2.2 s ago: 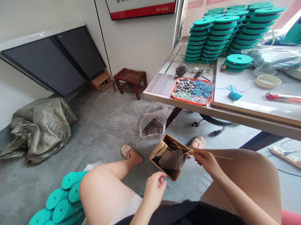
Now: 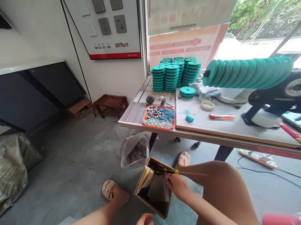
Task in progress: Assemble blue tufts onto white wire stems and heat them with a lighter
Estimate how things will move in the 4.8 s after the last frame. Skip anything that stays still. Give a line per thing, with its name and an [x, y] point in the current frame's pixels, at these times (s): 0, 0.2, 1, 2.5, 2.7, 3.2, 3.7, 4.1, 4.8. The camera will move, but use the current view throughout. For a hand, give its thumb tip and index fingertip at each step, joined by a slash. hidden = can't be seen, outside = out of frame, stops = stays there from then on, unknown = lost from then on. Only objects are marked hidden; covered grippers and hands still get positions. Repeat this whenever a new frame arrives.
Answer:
blue tuft bundle with white stem: [190, 119] [190, 119] [179, 175] [160, 220] [160, 219] [159, 217] [159, 217] [160, 221] [161, 224]
right hand: [170, 180]/[168, 181] [190, 134]/[190, 132] [185, 180]/[180, 174] [165, 213]/[165, 223] [164, 215]/outside [163, 209]/[165, 224] [162, 209]/[166, 221] [163, 214]/[165, 224] [163, 211]/[170, 222]

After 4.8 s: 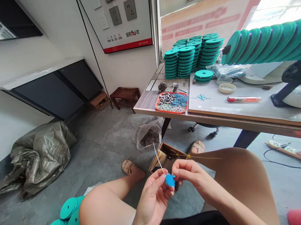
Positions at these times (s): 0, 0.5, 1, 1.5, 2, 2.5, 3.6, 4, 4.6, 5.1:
blue tuft bundle with white stem: [170, 181] [170, 177] [168, 176] [165, 173] [165, 172] [167, 174] [168, 175] [169, 175] [167, 175] [164, 172]
left hand: [165, 174]/[165, 172] [165, 174]/[164, 172] [163, 174]/[162, 171] [161, 172]/[162, 166] [164, 169]/[166, 170] [171, 174]/[174, 173] [170, 177]/[174, 172] [172, 177]/[174, 173] [173, 176]/[170, 173] [172, 177]/[165, 173]
right hand: [172, 170]/[177, 179] [171, 168]/[175, 180] [171, 169]/[173, 176] [170, 169]/[170, 175] [168, 168]/[170, 175] [169, 166]/[173, 174] [176, 179]/[176, 184] [175, 175]/[175, 181] [171, 168]/[170, 174] [168, 168]/[167, 174]

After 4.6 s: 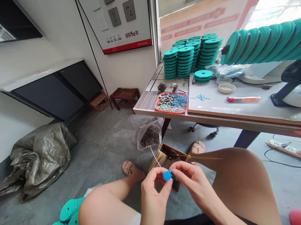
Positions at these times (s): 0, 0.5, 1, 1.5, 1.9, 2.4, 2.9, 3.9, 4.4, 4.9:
blue tuft bundle with white stem: [167, 176] [164, 173] [147, 171] [100, 182] [90, 184] [90, 184] [92, 184] [92, 183] [91, 183] [94, 182]
red and clear lighter: [244, 99] [244, 99] [239, 98] [150, 145] [91, 176] [92, 177] [92, 177] [89, 176] [87, 170] [90, 170]
left hand: [173, 177]/[170, 174] [172, 178]/[165, 174] [152, 174]/[145, 173] [101, 183]/[99, 184] [92, 184]/[91, 186] [92, 184]/[91, 186] [93, 184]/[92, 185] [93, 183]/[93, 183] [92, 182]/[93, 183] [96, 183]/[95, 184]
right hand: [171, 169]/[170, 175] [168, 169]/[167, 176] [240, 102]/[235, 99] unknown

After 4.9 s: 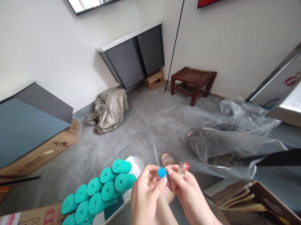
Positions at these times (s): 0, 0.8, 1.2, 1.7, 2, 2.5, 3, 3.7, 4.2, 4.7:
blue tuft bundle with white stem: [162, 173] [171, 177] [174, 179] [174, 178] [174, 178] [174, 178] [172, 177] stops
red and clear lighter: [182, 171] [187, 171] [186, 178] [185, 177] [185, 177] [184, 178] [188, 174] [194, 177] [194, 181] [196, 182]
left hand: [165, 177]/[161, 173] [172, 180]/[168, 177] [177, 183]/[171, 179] [177, 181]/[171, 178] [177, 181]/[171, 179] [177, 181]/[171, 178] [176, 180]/[170, 177] [175, 179]/[169, 174] [177, 182]/[172, 178] [174, 183]/[170, 177]
right hand: [169, 169]/[164, 174] [182, 165]/[182, 178] [181, 163]/[187, 182] [181, 165]/[187, 185] [180, 165]/[187, 186] [181, 165]/[186, 183] [186, 162]/[184, 179] [177, 175]/[176, 178] [176, 180]/[175, 182] [177, 180]/[177, 184]

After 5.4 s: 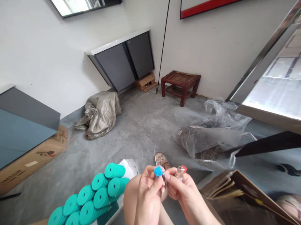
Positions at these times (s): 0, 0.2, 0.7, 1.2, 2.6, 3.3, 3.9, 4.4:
blue tuft bundle with white stem: [158, 171] [159, 171] [158, 170] [160, 173] [162, 175] [160, 173] [163, 177] [163, 176]
red and clear lighter: [181, 173] [180, 173] [178, 171] [180, 167] [181, 169] [177, 171] [181, 165] [182, 169]
left hand: [162, 176]/[158, 173] [163, 177]/[158, 173] [160, 176]/[156, 171] [163, 179]/[158, 174] [166, 179]/[159, 173] [163, 179]/[157, 174] [166, 181]/[161, 177] [166, 181]/[161, 177]
right hand: [166, 173]/[165, 180] [166, 173]/[165, 179] [167, 171]/[165, 179] [168, 168]/[169, 175] [168, 170]/[169, 179] [166, 174]/[168, 182] [171, 168]/[172, 178] [169, 173]/[171, 180]

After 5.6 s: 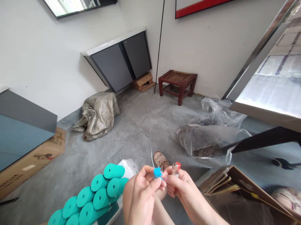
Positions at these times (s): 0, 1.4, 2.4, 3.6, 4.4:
blue tuft bundle with white stem: [158, 173] [160, 175] [165, 179] outside outside
red and clear lighter: [175, 170] [174, 174] [189, 178] outside outside
left hand: [160, 177]/[155, 173] [163, 179]/[159, 176] [170, 185]/[163, 178] unknown
right hand: [163, 174]/[165, 181] [171, 162]/[173, 183] [171, 179]/[168, 186] outside outside

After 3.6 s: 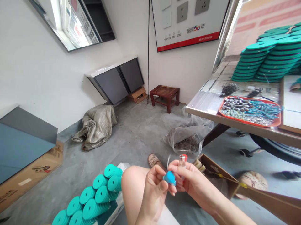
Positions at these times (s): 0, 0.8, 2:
blue tuft bundle with white stem: [170, 178] [172, 177] [156, 159]
red and clear lighter: [182, 163] [180, 165] [169, 166]
left hand: [167, 183]/[164, 177] [168, 172]/[171, 175] [154, 161]/[155, 165]
right hand: [170, 166]/[173, 176] [168, 174]/[170, 177] [165, 154]/[170, 173]

